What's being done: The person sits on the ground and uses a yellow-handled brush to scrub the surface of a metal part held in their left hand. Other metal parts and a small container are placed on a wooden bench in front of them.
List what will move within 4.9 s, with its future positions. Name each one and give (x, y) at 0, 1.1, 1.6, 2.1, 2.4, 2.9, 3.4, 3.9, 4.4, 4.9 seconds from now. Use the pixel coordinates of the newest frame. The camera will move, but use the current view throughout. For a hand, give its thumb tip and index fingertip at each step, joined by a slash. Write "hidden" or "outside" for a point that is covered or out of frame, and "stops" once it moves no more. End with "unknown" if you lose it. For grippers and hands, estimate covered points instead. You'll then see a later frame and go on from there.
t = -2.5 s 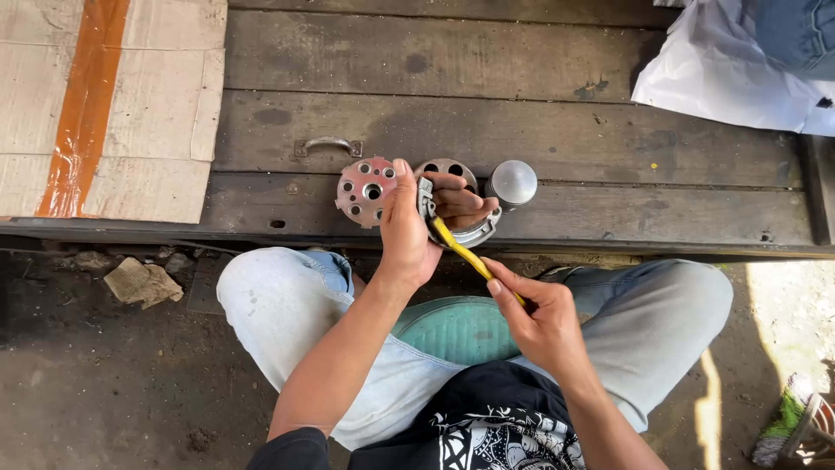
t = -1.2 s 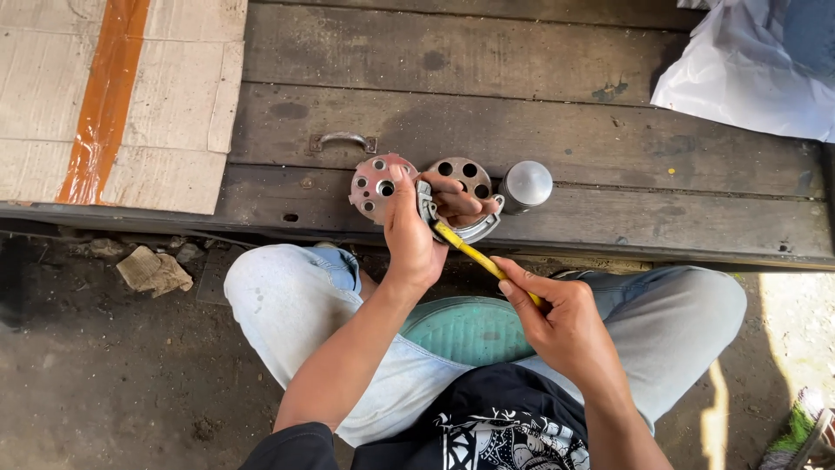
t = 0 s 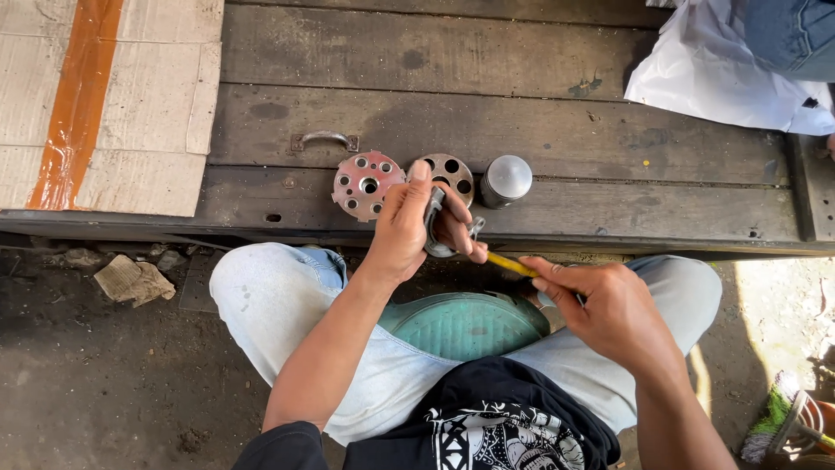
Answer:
yellow-handled wire brush: (514, 266) (495, 275) (490, 271) (524, 228) (518, 207) (546, 190) (542, 186) (497, 250) (512, 237) (504, 255)
curved metal brake shoe: (437, 238) (436, 241) (433, 236) (469, 241) (467, 247) (486, 252) (500, 219) (479, 198) (475, 203) (469, 205)
left hand: (422, 165)/(469, 220) (440, 177)/(478, 243) (417, 165)/(472, 216) (433, 174)/(459, 160) (426, 189)/(455, 176) (466, 243)/(465, 159) (500, 256)/(482, 246) (450, 218)/(464, 263) (453, 222)/(484, 217) (452, 194)/(492, 208)
right hand: (540, 284)/(531, 266) (521, 293)/(507, 275) (505, 287)/(492, 267) (515, 253)/(512, 226) (511, 231)/(501, 249) (540, 224)/(532, 232) (533, 221)/(531, 208) (520, 267)/(506, 287) (534, 258)/(520, 276) (519, 272)/(514, 279)

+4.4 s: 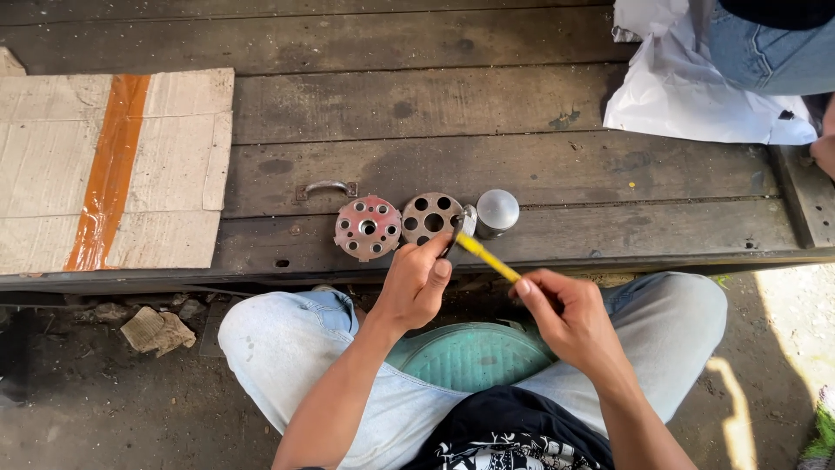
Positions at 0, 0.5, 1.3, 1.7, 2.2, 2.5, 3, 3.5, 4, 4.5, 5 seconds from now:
yellow-handled wire brush: (500, 266) (496, 284) (492, 302) (509, 286) (505, 304) (499, 315) (502, 322) (507, 311) (506, 325) (506, 319) (526, 305)
curved metal brake shoe: (461, 238) (456, 240) (450, 259) (450, 270) (455, 268) (456, 272) (459, 275) (459, 276) (462, 276) (461, 275) (472, 264)
left hand: (439, 257)/(472, 250) (437, 232)/(480, 241) (455, 231)/(479, 244) (454, 229)/(468, 245) (460, 234)/(474, 250) (461, 234)/(474, 252) (464, 234)/(476, 254) (463, 238)/(477, 255) (468, 239)/(482, 257) (464, 238)/(478, 257) (481, 254)/(495, 271)
right hand: (521, 285)/(511, 304) (510, 299)/(507, 306) (509, 317)/(511, 321) (530, 301)/(530, 301) (524, 314)/(529, 313) (513, 327)/(517, 325) (518, 330)/(519, 331) (524, 324)/(528, 324) (523, 335)/(526, 335) (521, 331)/(522, 331) (539, 316)/(540, 331)

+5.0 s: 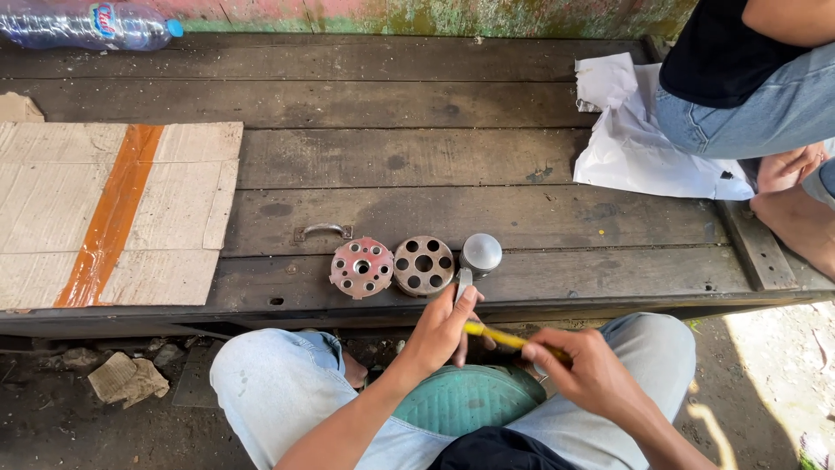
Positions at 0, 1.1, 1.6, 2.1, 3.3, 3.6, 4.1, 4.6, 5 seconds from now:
yellow-handled wire brush: (513, 341) (523, 324) (544, 323) (544, 318) (539, 350) (532, 349) (516, 352) (508, 350) (507, 351)
curved metal brake shoe: (462, 300) (474, 301) (485, 318) (483, 316) (488, 318) (488, 304) (470, 299) (463, 296) (461, 294)
left hand: (470, 290)/(483, 308) (461, 299)/(497, 305) (474, 345)/(495, 330) (465, 340)/(494, 331) (464, 355)/(501, 328) (458, 338)/(503, 311) (445, 313)/(495, 292) (450, 305)/(489, 283) (456, 297)/(485, 275)
right hand: (525, 350)/(527, 366) (545, 339)/(544, 356) (567, 336)/(559, 358) (568, 332)/(562, 359) (561, 365)/(561, 386) (555, 361)/(556, 380) (536, 362)/(540, 375) (527, 358)/(533, 372) (522, 360)/(531, 372)

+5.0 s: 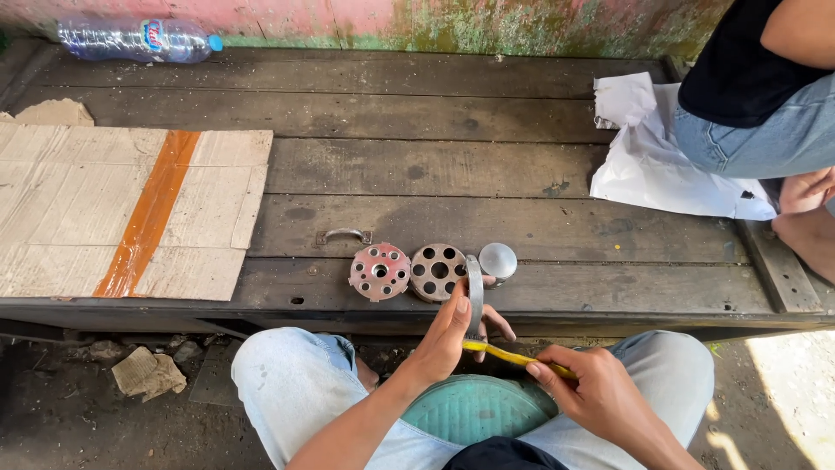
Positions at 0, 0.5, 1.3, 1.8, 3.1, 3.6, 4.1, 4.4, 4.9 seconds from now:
yellow-handled wire brush: (518, 359) (516, 360) (514, 350) (512, 346) (502, 343) (500, 349) (496, 359) (499, 356) (501, 350)
curved metal brake shoe: (475, 298) (467, 294) (461, 288) (459, 285) (454, 286) stops
left hand: (470, 300)/(499, 282) (485, 300)/(490, 286) (488, 296)/(486, 280) (485, 291)/(483, 277) (474, 290)/(477, 277) stops
right hand: (533, 368)/(542, 381) (529, 368)/(537, 378) (527, 360)/(529, 370) (528, 358)/(530, 366) (516, 353)/(528, 370) (514, 360)/(526, 372) (510, 368)/(521, 378) (513, 365)/(520, 375) (514, 360)/(526, 374)

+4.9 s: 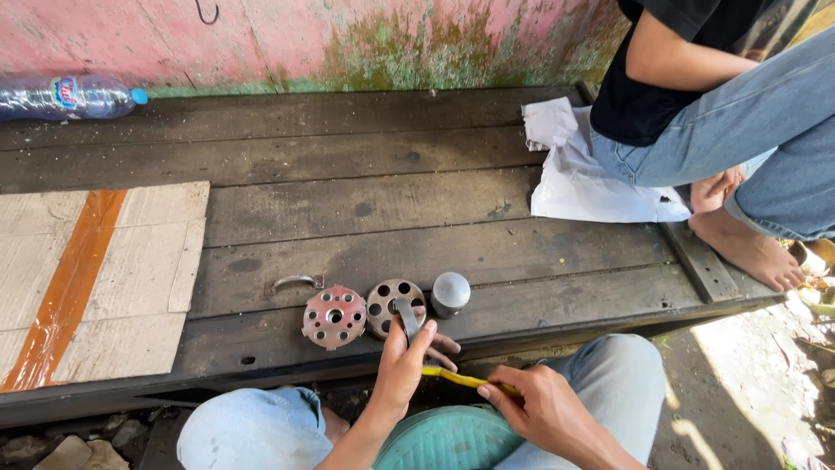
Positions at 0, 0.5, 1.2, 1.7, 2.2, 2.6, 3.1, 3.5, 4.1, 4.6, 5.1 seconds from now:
left hand: (432, 324)/(432, 315) (431, 325)/(431, 318) (434, 326)/(433, 318) (432, 324)/(431, 317) (434, 326)/(433, 317) (434, 325)/(432, 316) (433, 326)/(432, 317) (435, 325)/(433, 318) (416, 318)/(423, 319) (410, 318)/(415, 326) (413, 318)/(423, 326)

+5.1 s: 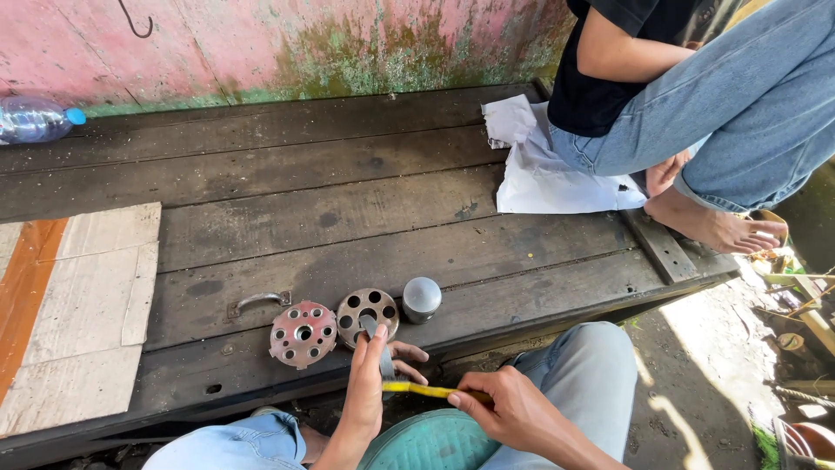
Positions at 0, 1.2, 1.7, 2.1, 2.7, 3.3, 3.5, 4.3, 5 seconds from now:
yellow-handled wire brush: (434, 392) (437, 369) (442, 368) (434, 370) (430, 375) (424, 383) (423, 375) (407, 378) (404, 368)
curved metal brake shoe: (382, 352) (386, 342) (387, 341) (385, 345) (383, 348) (374, 346) (371, 343) (359, 341) (367, 339)
left hand: (383, 328)/(394, 335) (394, 324)/(398, 337) (397, 325)/(400, 335) (395, 327)/(402, 331) (391, 328)/(399, 329) (386, 325)/(388, 326) (384, 330)/(387, 329) (377, 327)/(373, 325) (401, 331)/(385, 330)
right hand: (450, 396)/(464, 411) (453, 381)/(467, 398) (457, 378)/(467, 398) (449, 379)/(461, 399) (444, 386)/(465, 407) (436, 390)/(462, 410) (435, 385)/(453, 407) (421, 387)/(432, 418) (416, 381)/(425, 413)

